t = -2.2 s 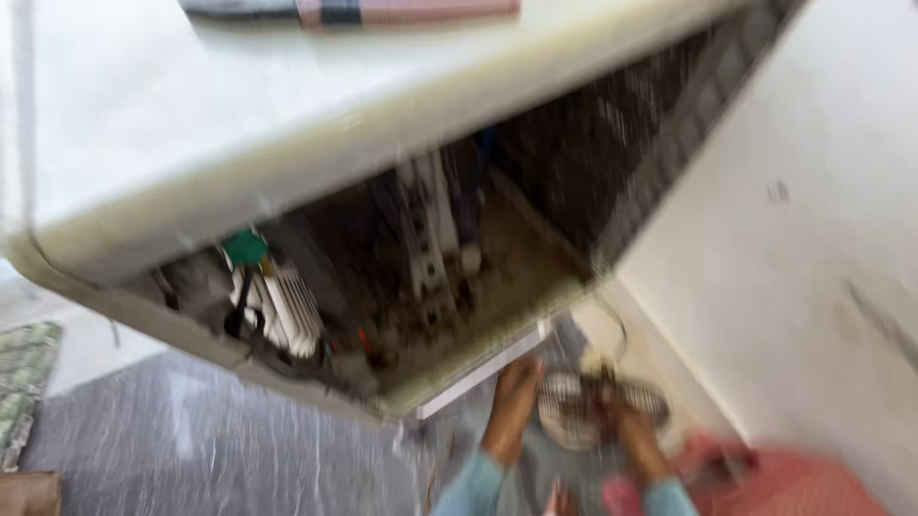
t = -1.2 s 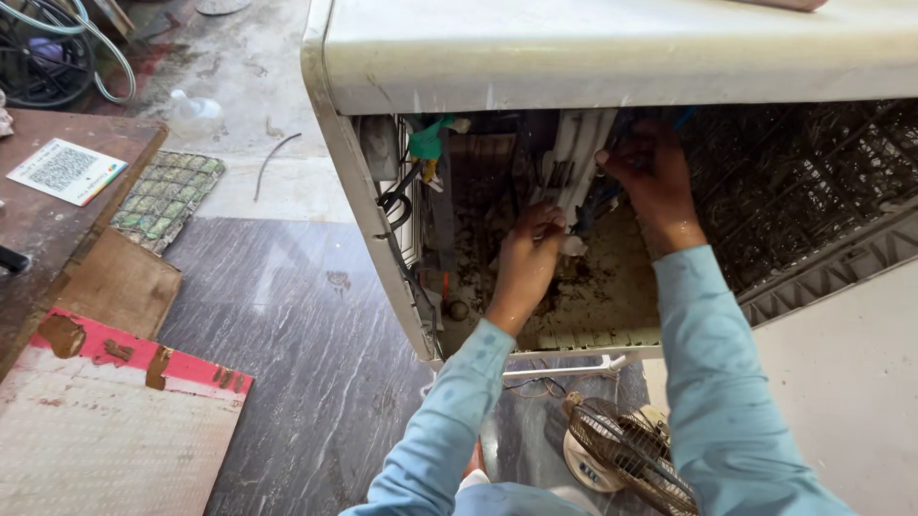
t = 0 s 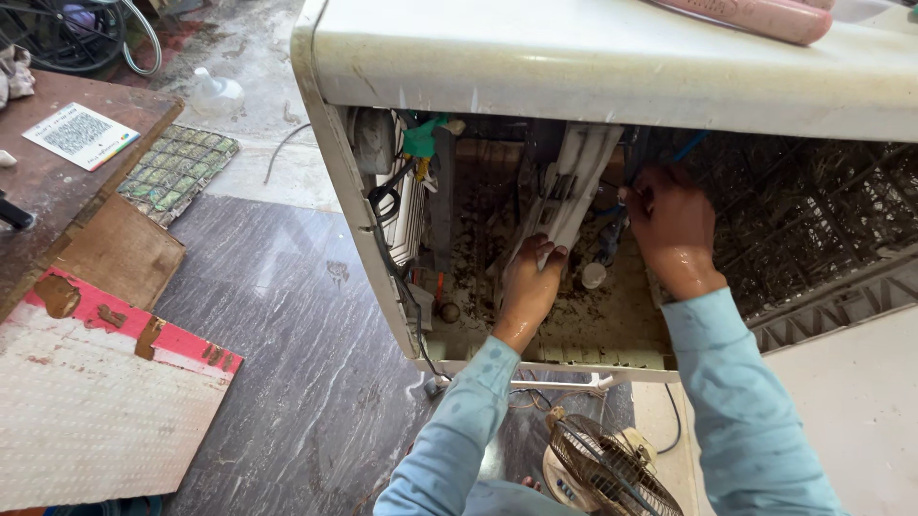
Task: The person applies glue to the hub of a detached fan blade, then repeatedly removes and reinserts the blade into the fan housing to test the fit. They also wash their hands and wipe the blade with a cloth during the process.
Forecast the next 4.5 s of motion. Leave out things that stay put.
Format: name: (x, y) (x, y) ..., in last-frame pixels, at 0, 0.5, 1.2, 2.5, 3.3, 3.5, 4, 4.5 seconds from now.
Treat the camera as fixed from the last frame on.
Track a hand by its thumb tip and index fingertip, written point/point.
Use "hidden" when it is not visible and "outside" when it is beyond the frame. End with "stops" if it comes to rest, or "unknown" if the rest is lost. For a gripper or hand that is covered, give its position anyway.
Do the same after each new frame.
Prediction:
left hand: (562, 248)/(545, 235) (598, 201)/(601, 176) (613, 228)/(608, 194) (390, 348)/(403, 342) (333, 213)/(344, 199) (340, 165)/(353, 140) (363, 58)/(369, 46) outside
right hand: (623, 190)/(642, 187) (619, 189)/(634, 167) (616, 217)/(618, 191) (396, 372)/(384, 370) (330, 231)/(332, 207) (335, 183)/(348, 144) (366, 86)/(405, 73) outside

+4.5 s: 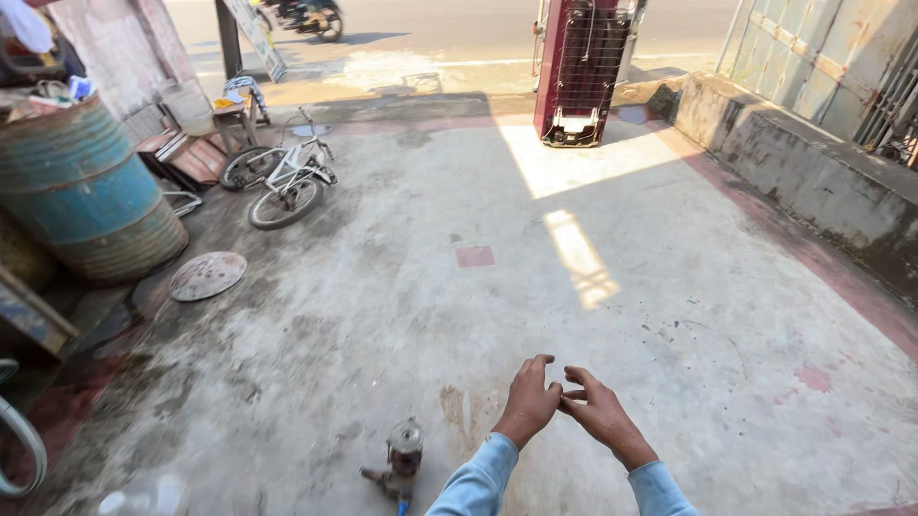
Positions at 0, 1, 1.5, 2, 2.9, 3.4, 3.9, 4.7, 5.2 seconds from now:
black five-blade plastic fan impeller: hidden hidden hidden hidden outside outside outside outside (562, 6)
left hand: (555, 384)/(549, 359) (556, 159)/(552, 152) (538, 95)/(535, 90) (543, 44)/(543, 40) (539, 11)/(540, 9) outside (568, 1)/(562, 1) (542, 1)/outside (549, 26)/(549, 14)
right hand: (557, 399)/(568, 368) (587, 175)/(592, 175) (547, 98)/(551, 93) (558, 50)/(562, 47) outside outside outside outside outside

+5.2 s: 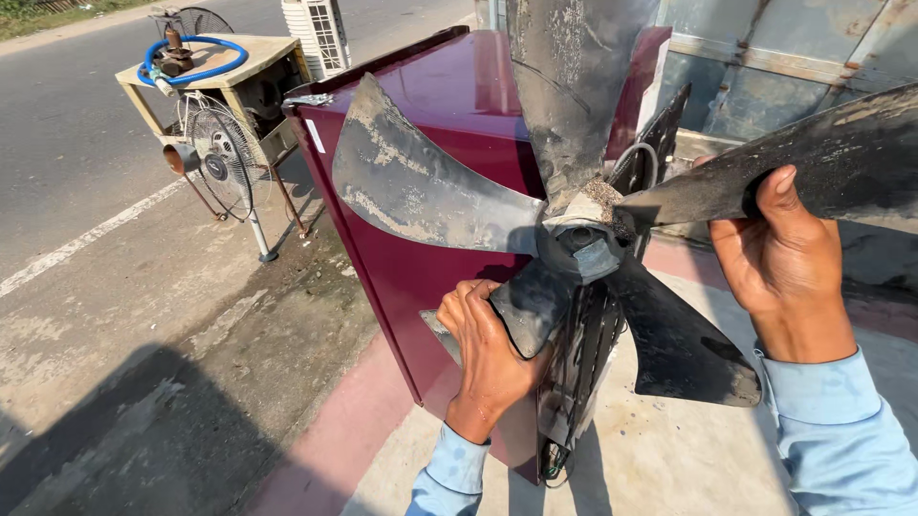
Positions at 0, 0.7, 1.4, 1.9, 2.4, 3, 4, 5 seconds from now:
black five-blade plastic fan impeller: (581, 232) outside hidden hidden hidden hidden hidden hidden
left hand: (547, 337)/(497, 282) outside unknown

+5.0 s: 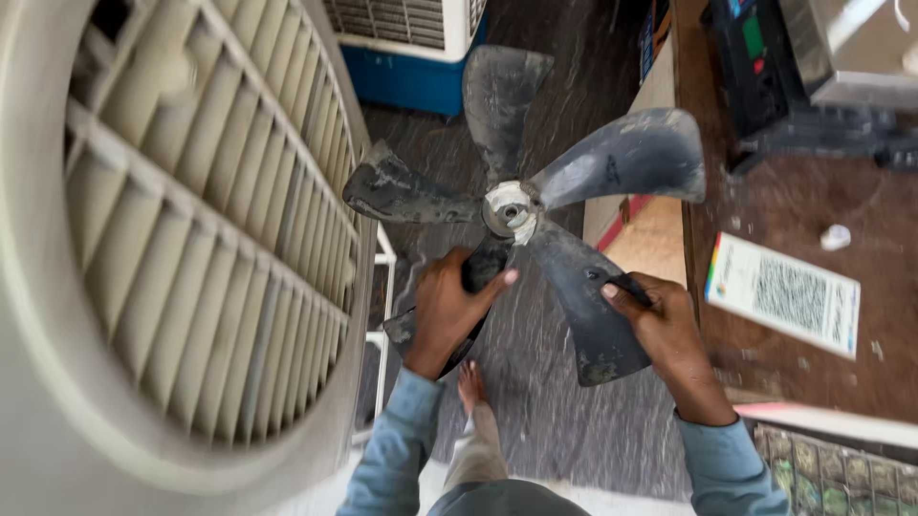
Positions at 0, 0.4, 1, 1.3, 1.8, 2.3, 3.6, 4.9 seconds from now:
black five-blade plastic fan impeller: (511, 212) (491, 106) (445, 1) outside outside outside outside (402, 31)
left hand: (517, 278)/(476, 260) (488, 195)/(452, 164) (454, 75)/(410, 46) (428, 60)/(386, 36) (377, 28)/(335, 12) (354, 7)/(309, 13) outside (369, 54)/(368, 90)
right hand: (608, 291)/(607, 299) (581, 160)/(586, 165) (522, 46)/(522, 55) (490, 7)/(492, 14) outside outside (421, 25)/(416, 25) (459, 30)/(461, 42)

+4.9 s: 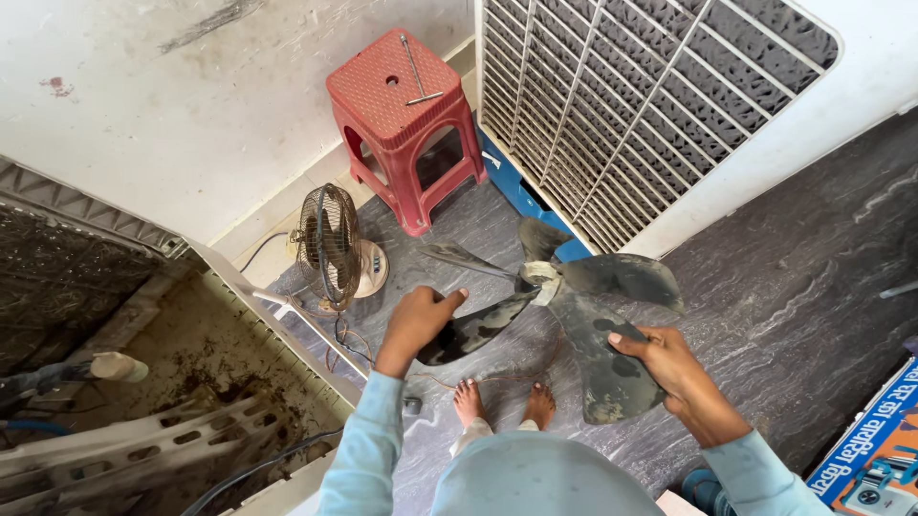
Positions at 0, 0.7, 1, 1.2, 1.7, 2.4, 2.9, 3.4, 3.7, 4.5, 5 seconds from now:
black five-blade plastic fan impeller: (539, 281) (563, 289) (569, 318) (582, 321) (615, 316) (582, 330) (614, 316) (686, 344) (716, 355) (768, 363) (801, 332)
left hand: (471, 295)/(447, 322) (548, 327)/(509, 325) (554, 295)/(520, 330) (524, 250)/(543, 302) (489, 233)/(546, 243) (540, 192)/(566, 202) (589, 194)/(596, 192) (643, 291)/(631, 221) (636, 328)/(659, 264) (674, 363)/(679, 301) (719, 376)/(701, 310)
right hand: (611, 338)/(606, 342) (635, 358)/(626, 364) (650, 371)/(642, 385) (667, 384)/(660, 397) (670, 374)/(665, 391) (710, 370)/(680, 353) (718, 345)/(719, 335) (827, 380)/(835, 372) (881, 395)/(883, 387) (733, 426)/(762, 413) (773, 406)/(872, 427)

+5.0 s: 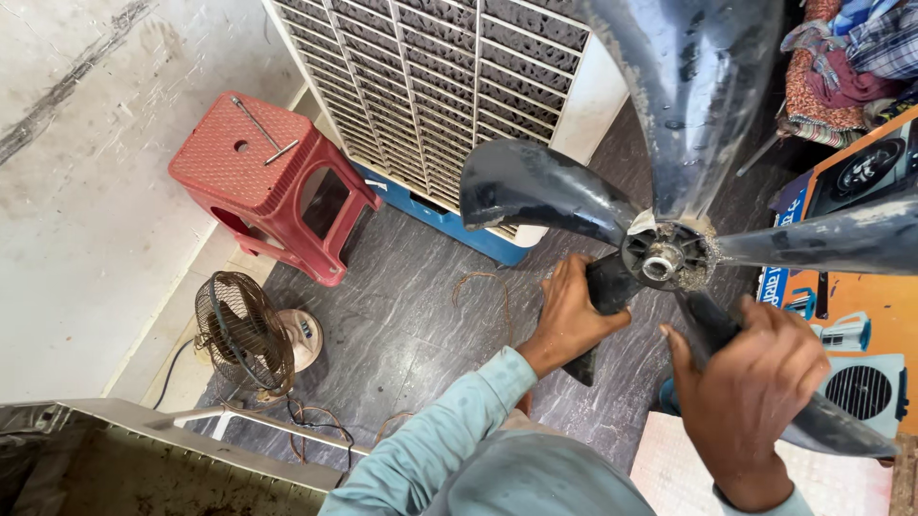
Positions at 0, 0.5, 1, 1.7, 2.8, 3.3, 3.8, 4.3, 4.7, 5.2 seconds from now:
black five-blade plastic fan impeller: (666, 255) (647, 269) (632, 286) (638, 303) (623, 322) (607, 303) (610, 277) (624, 276) (607, 289) (618, 302)
left hand: (626, 316)/(590, 264) (608, 307)/(583, 277) (605, 293)/(591, 260) (609, 314)/(604, 281) (596, 328)/(578, 317) (590, 315)/(583, 291) (593, 302)/(577, 272) (602, 304)/(581, 267) (594, 296)/(581, 282) (595, 295)/(599, 269)
right hand: (667, 331)/(739, 318) (707, 323)/(735, 316) (710, 324)/(723, 308) (736, 282)/(775, 223) (785, 208)/(808, 183) (688, 303)/(702, 269) (680, 289)/(695, 260) (689, 289)/(711, 261) (679, 309)/(694, 292) (669, 324)/(675, 301)

